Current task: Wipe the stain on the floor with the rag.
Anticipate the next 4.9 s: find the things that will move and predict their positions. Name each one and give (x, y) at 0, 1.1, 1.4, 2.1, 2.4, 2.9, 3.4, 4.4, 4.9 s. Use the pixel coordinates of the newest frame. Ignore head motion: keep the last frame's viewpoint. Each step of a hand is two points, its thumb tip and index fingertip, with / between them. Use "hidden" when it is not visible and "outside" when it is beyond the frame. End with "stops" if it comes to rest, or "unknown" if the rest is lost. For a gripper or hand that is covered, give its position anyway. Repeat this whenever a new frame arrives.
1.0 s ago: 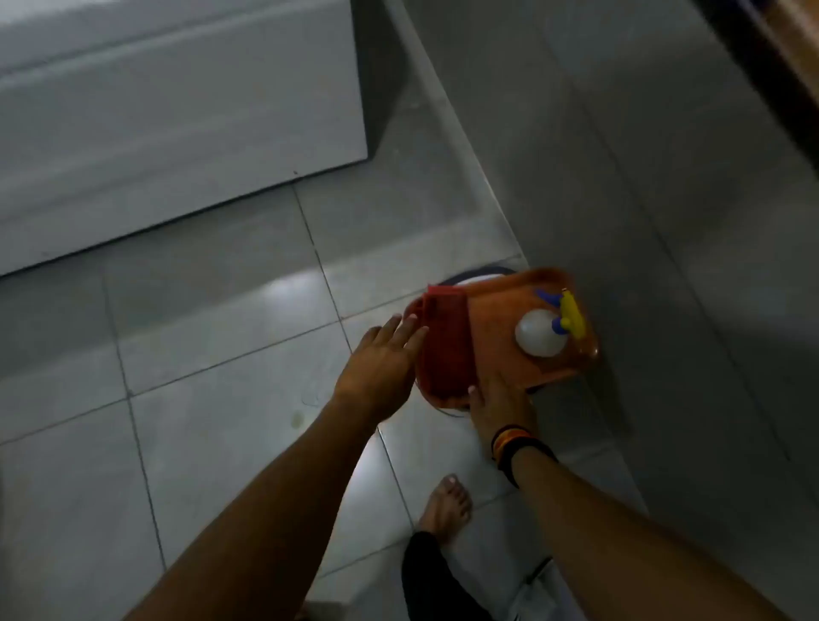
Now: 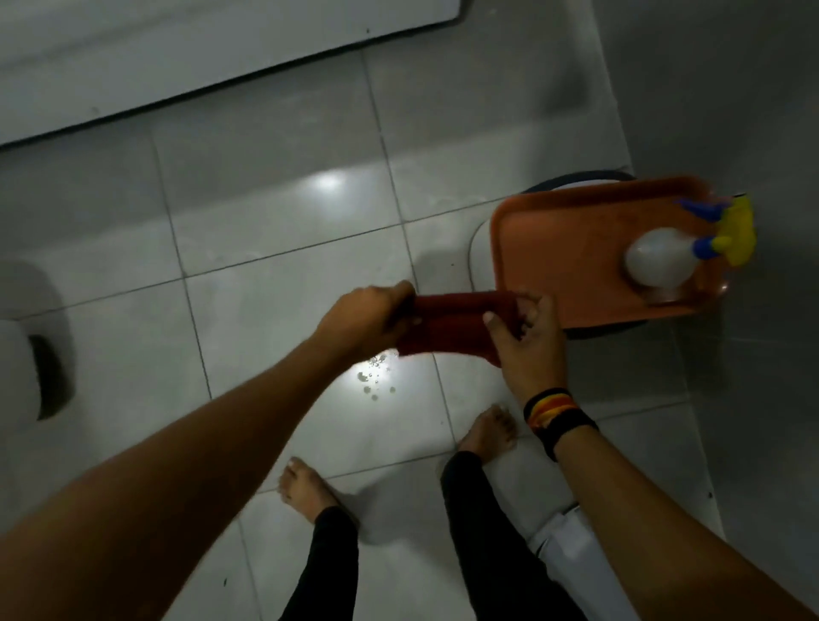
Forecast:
red folded rag: (457, 325) (384, 412) (421, 369) (376, 327) (410, 353) (393, 346) (356, 338) (313, 313) (387, 360)
left hand: (417, 317)/(407, 305) (363, 419)/(312, 379) (362, 417)/(311, 380) (354, 368)/(300, 332) (352, 372)/(298, 331) (351, 374)/(298, 332) (343, 381)/(292, 338) (340, 358)/(277, 341) (345, 361)/(281, 339)
right hand: (489, 314)/(509, 297) (371, 422)/(364, 394) (411, 355)/(432, 335) (360, 318)/(376, 294) (401, 342)/(412, 318) (383, 338)/(387, 311) (344, 335)/(341, 309) (296, 319)/(287, 296) (379, 365)/(375, 337)

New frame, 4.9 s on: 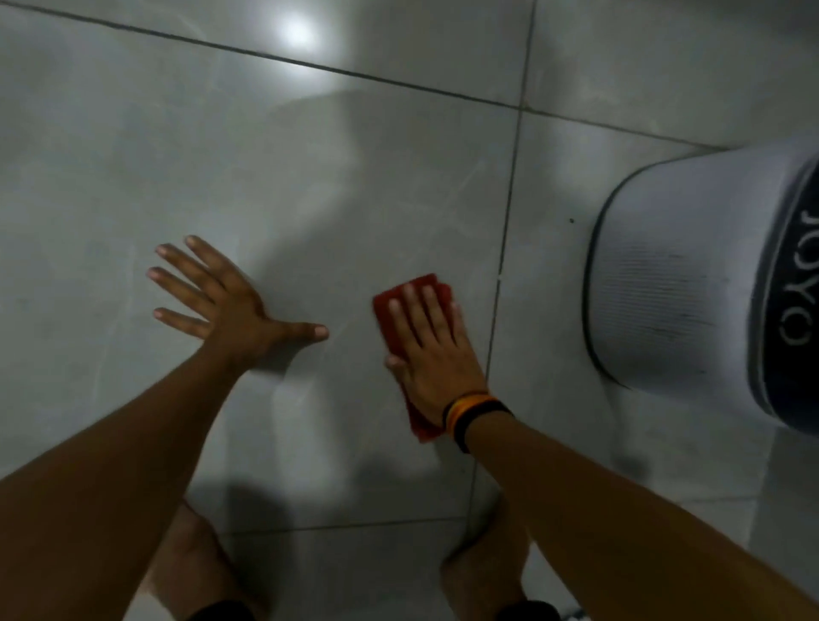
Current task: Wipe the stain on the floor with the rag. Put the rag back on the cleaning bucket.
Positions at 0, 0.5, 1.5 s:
red folded rag: (425, 356) (455, 400) outside
left hand: (337, 333)/(204, 246) (344, 350)/(230, 274) outside
right hand: (395, 355)/(402, 302) (460, 372)/(500, 350) outside

